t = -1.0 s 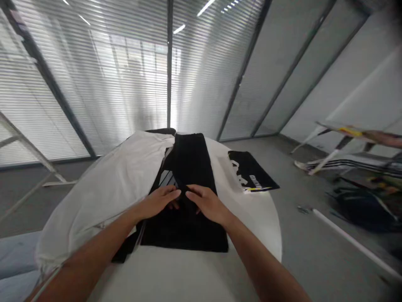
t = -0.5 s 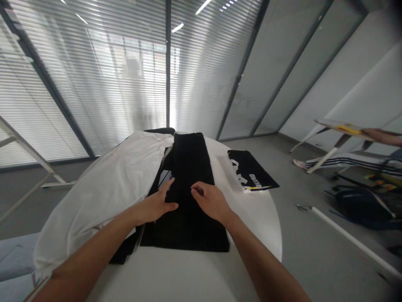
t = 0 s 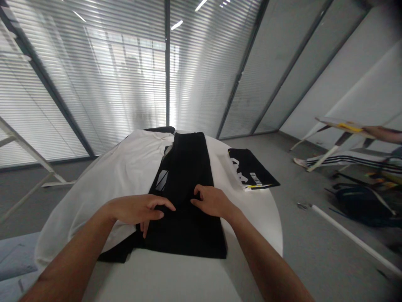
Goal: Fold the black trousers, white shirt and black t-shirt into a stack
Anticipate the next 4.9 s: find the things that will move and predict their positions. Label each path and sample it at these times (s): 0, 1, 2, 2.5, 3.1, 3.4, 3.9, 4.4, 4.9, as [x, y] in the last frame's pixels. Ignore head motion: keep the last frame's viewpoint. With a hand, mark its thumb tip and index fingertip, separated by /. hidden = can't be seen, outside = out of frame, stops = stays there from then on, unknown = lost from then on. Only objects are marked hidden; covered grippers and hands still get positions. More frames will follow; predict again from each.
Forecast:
black trousers: [187, 188] [184, 189] [184, 191] [184, 197] [183, 202] [183, 210] [187, 213] [188, 216] [188, 221]
left hand: [166, 215]/[175, 211] [168, 196]/[171, 186] [165, 190]/[167, 184] [166, 191]/[170, 184] [170, 194]/[173, 180] [170, 190]/[173, 182] [171, 192]/[173, 181] [170, 191]/[173, 180] [170, 189]/[172, 188]
right hand: [193, 200]/[196, 195] [187, 206]/[184, 182] [188, 205]/[186, 186] [189, 204]/[187, 184] [189, 210]/[186, 186] [188, 199]/[186, 181] [189, 200]/[188, 181] [192, 193]/[190, 179] [193, 191]/[190, 183]

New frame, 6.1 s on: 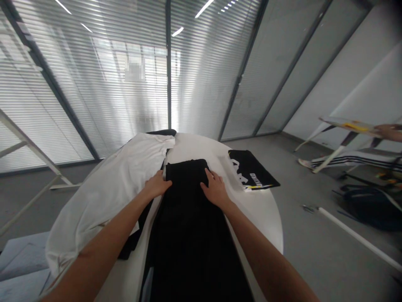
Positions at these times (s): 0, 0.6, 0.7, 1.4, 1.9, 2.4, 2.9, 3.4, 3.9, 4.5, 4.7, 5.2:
black trousers: [190, 229] [190, 232] [190, 232] [189, 231] [190, 231] [189, 231] [187, 238] stops
left hand: [170, 181]/[167, 175] [172, 185]/[172, 184] [172, 184]/[171, 182] [167, 185]/[168, 176] [168, 177]/[170, 170] [168, 175]/[167, 169] [162, 178]/[162, 183] [163, 182]/[171, 177] [170, 181]/[169, 177] [180, 192]/[184, 182] [180, 195]/[183, 181] [169, 180]/[165, 174]
right hand: [202, 182]/[206, 168] [208, 179]/[212, 174] [207, 180]/[211, 175] [207, 180]/[208, 178] [204, 178]/[205, 174] [209, 179]/[209, 166] [216, 175]/[208, 170] [210, 179]/[206, 172] [205, 189]/[205, 178] [193, 194]/[193, 178] [198, 198]/[200, 179] [204, 184]/[206, 176]

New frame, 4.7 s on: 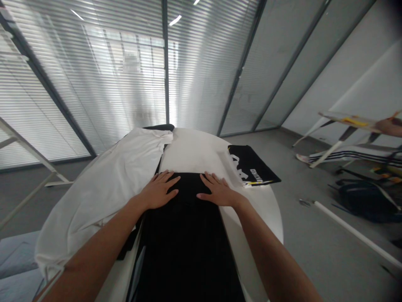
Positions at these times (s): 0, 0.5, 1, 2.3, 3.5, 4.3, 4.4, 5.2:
left hand: [178, 192]/[181, 178] [167, 177]/[162, 170] [166, 181]/[161, 183] [165, 181]/[161, 186] [162, 179]/[162, 167] [154, 172]/[157, 167] [153, 171]/[156, 168] [160, 174]/[156, 169]
right hand: [197, 196]/[199, 176] [204, 181]/[206, 172] [209, 182]/[211, 185] [206, 182]/[208, 184] [209, 175]/[208, 167] [211, 175]/[209, 172] [212, 175]/[210, 173] [205, 176]/[205, 171]

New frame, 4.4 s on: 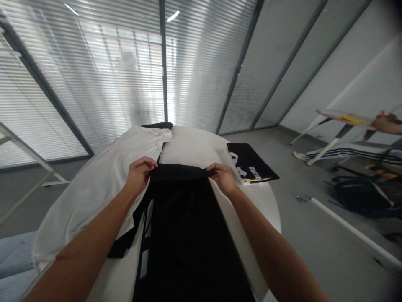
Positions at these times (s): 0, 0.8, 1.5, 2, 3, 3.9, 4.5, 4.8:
left hand: [151, 169]/[154, 166] [158, 172]/[155, 168] [161, 168]/[162, 164] [161, 170]/[161, 163] [169, 176]/[166, 166] [161, 171]/[159, 162] [160, 170]/[156, 160] [162, 175]/[158, 166]
right hand: [211, 172]/[209, 171] [204, 174]/[204, 169] [208, 170]/[204, 164] [208, 169]/[205, 163] [198, 176]/[200, 166] [206, 170]/[205, 165] [206, 173]/[203, 168] [204, 174]/[202, 172]

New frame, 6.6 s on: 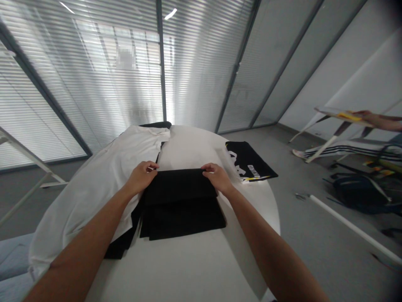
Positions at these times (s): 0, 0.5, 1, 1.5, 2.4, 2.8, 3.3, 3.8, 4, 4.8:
black trousers: [182, 203] [183, 204] [183, 204] [182, 201] [182, 195] [182, 196] [182, 193] [183, 187] [183, 180] [183, 186]
left hand: [157, 170]/[159, 169] [161, 173]/[155, 175] [162, 170]/[155, 169] [162, 168]/[157, 165] [160, 167]/[158, 169] [152, 165]/[148, 173] [157, 168]/[155, 168] [162, 172]/[159, 161] [161, 169]/[158, 157] [151, 168]/[155, 168]
right hand: [205, 173]/[202, 169] [203, 173]/[201, 168] [196, 175]/[194, 166] [201, 172]/[206, 167] [207, 167]/[208, 164] [212, 169]/[210, 168] [205, 169]/[205, 165] [208, 168]/[209, 162] [210, 163]/[211, 158] [213, 169]/[208, 171]

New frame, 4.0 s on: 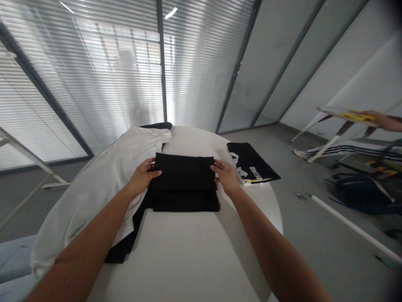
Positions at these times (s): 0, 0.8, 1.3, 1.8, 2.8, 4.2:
black trousers: [185, 183] [185, 189] [185, 192] [184, 195] [185, 194] [185, 214]
left hand: [162, 172]/[159, 159] [152, 171]/[156, 171] [165, 179]/[166, 175] [180, 191]/[182, 177] [168, 182]/[166, 175] [172, 184]/[174, 178]
right hand: [211, 166]/[213, 160] [215, 171]/[210, 173] [207, 175]/[203, 173] [188, 188]/[184, 176] [201, 176]/[200, 169] [194, 198]/[195, 197]

